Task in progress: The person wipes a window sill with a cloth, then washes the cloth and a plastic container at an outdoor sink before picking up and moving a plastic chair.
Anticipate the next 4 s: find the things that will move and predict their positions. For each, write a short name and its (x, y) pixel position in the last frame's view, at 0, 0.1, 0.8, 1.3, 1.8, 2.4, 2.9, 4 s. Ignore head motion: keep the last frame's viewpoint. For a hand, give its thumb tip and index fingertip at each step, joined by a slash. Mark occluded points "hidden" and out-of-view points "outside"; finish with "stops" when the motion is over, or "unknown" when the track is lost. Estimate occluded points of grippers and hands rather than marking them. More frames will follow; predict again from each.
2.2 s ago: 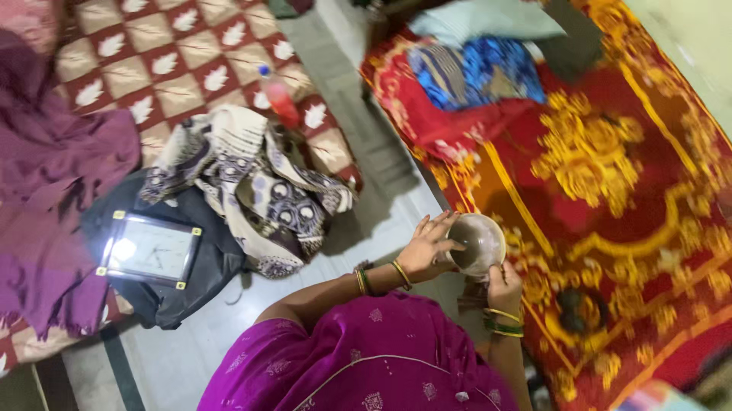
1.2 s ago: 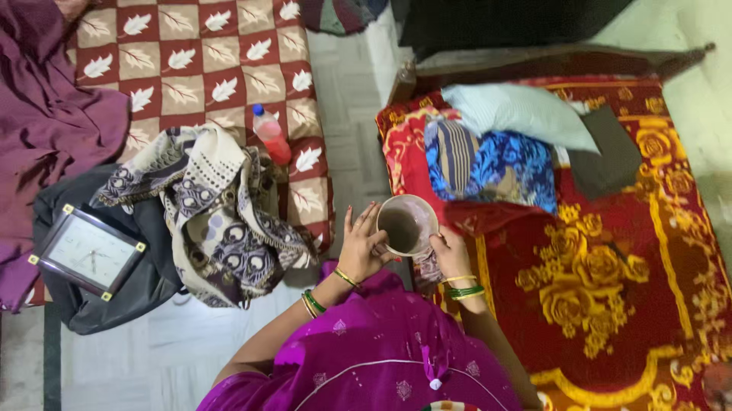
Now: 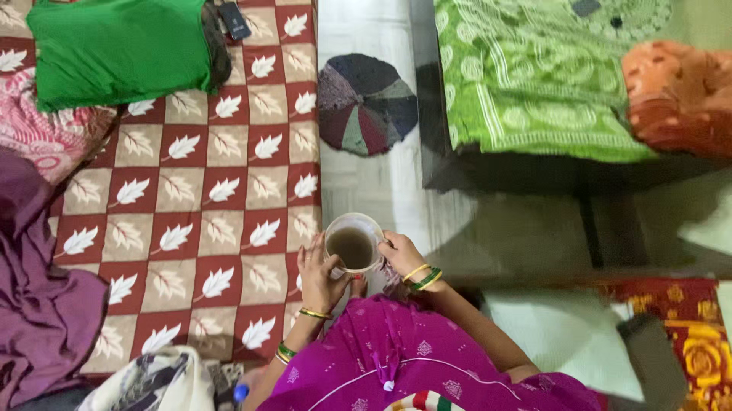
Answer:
translucent plastic container: (355, 243) (357, 215) (363, 45) outside outside outside outside outside
mauve patterned cloth: (393, 277) (395, 248) (385, 62) outside outside outside outside outside
left hand: (351, 274)/(339, 263) (355, 240)/(342, 229) (355, 36)/(344, 22) outside outside outside outside outside
right hand: (380, 244)/(375, 240) (381, 215)/(380, 216) (383, 33)/(376, 32) outside outside outside outside outside

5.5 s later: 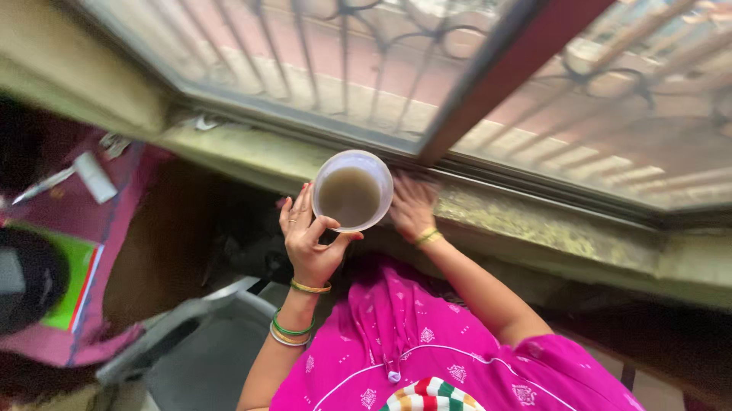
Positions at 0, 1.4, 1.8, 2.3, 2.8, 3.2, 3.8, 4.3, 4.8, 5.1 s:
translucent plastic container: (352, 192) (507, 205) (507, 205) (507, 205) (507, 205) (507, 205) (507, 205) (507, 205) (521, 213) (540, 216)
mauve patterned cloth: (419, 185) (620, 242) (521, 195) (475, 209) (483, 210) (490, 212) (502, 215) (502, 215) (520, 225) (536, 224)
left hand: (362, 232)/(335, 228) (479, 232)/(477, 214) (457, 231)/(462, 219) (459, 209)/(468, 191) (499, 166)/(512, 175) (515, 161)/(532, 176) (497, 201)/(511, 172) (496, 197)/(515, 170) (526, 237)/(515, 192) (534, 258)/(513, 238)
right hand: (391, 207)/(387, 184) (646, 238)/(642, 229) (547, 200)/(532, 192) (482, 200)/(484, 197) (470, 201)/(466, 188) (507, 222)/(503, 192) (514, 234)/(509, 218) (557, 244)/(554, 230) (569, 256)/(572, 245) (545, 333)/(554, 322)

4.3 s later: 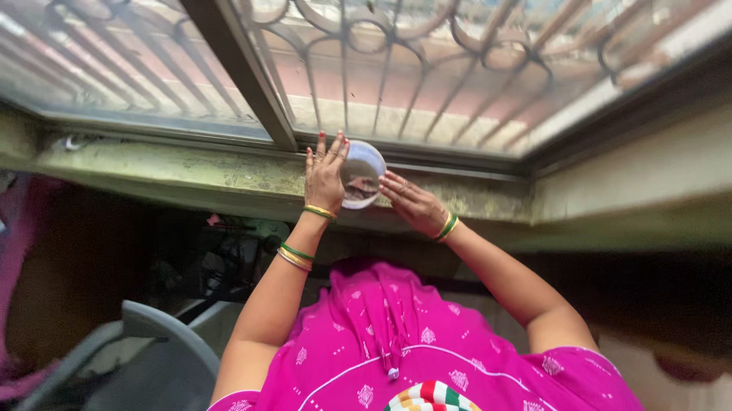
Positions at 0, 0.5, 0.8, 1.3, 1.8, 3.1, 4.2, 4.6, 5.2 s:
translucent plastic container: (358, 175) (354, 177) (368, 177) (530, 354) outside outside outside outside outside
mauve patterned cloth: (361, 187) (361, 190) (372, 186) (524, 359) outside outside outside outside outside
left hand: (340, 168)/(350, 139) (359, 198)/(341, 158) (371, 217)/(345, 201) (512, 384)/(513, 356) outside outside outside outside outside
right hand: (395, 202)/(382, 187) (423, 214)/(420, 203) (438, 298)/(445, 285) outside outside outside outside outside outside

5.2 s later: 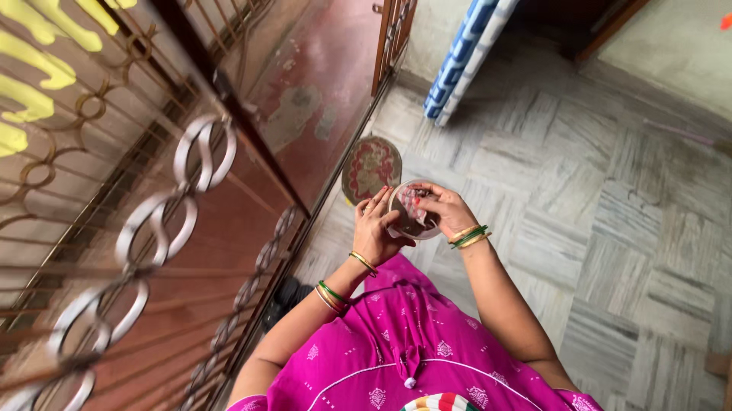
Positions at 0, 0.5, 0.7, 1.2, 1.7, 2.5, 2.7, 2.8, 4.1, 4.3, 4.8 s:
translucent plastic container: (416, 210) (400, 52) (377, 18) outside outside outside outside outside outside outside outside
mauve patterned cloth: (416, 207) (403, 41) (382, 5) outside outside outside outside outside outside outside outside
left hand: (411, 244)/(399, 219) (403, 79)/(389, 58) (382, 43)/(367, 24) outside outside outside outside outside outside outside outside
right hand: (416, 203)/(409, 189) (402, 38)/(403, 27) (375, 1)/outside outside outside outside outside outside outside outside outside

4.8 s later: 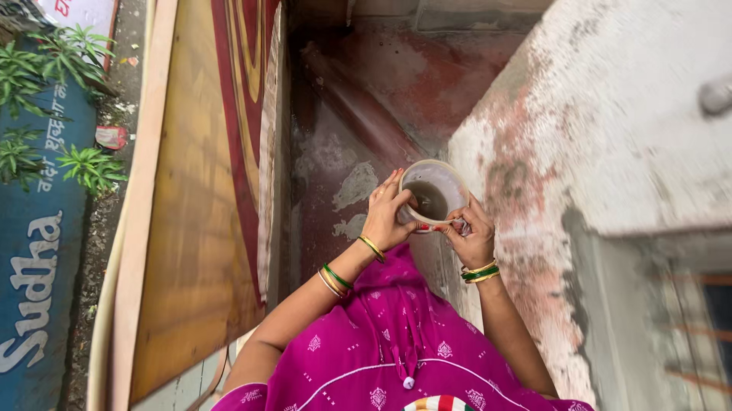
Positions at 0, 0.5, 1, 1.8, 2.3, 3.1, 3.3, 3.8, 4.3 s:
translucent plastic container: (432, 195) (420, 10) outside outside outside outside stops
mauve patterned cloth: (460, 227) (449, 16) outside outside outside outside outside outside outside
left hand: (418, 226)/(411, 204) (413, 32)/(406, 6) outside outside outside outside outside outside outside
right hand: (435, 223)/(450, 218) (426, 21)/(439, 6) outside outside outside outside outside outside outside

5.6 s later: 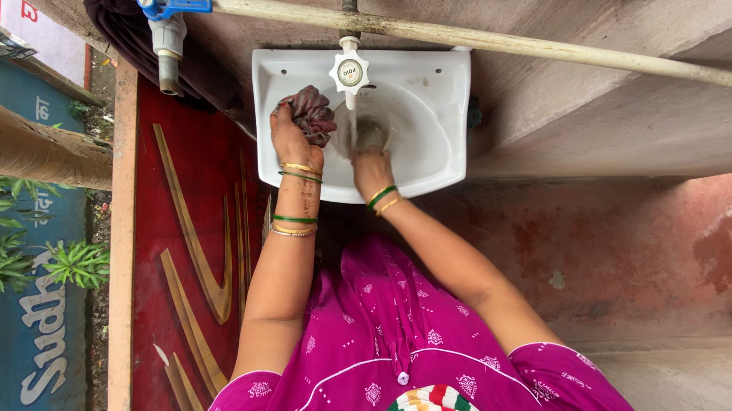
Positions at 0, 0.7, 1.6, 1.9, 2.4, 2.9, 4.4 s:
translucent plastic container: (364, 129) (387, 118) (368, 123) stops
mauve patterned cloth: (311, 115) (305, 116) (354, 118) (365, 120) (428, 108) (429, 110) (539, 370)
left hand: (286, 105)/(293, 100) (275, 106)/(282, 99) (338, 107)/(351, 94) (328, 105)/(363, 97) (374, 107)/(334, 67) (386, 51)/(364, 60) (523, 357)/(554, 354)
right hand: (360, 164)/(353, 161) (418, 139)/(415, 139) (356, 110)/(352, 91) (358, 115)/(359, 103) (407, 99)/(408, 110) (414, 102)/(418, 123) (544, 374)/(557, 361)

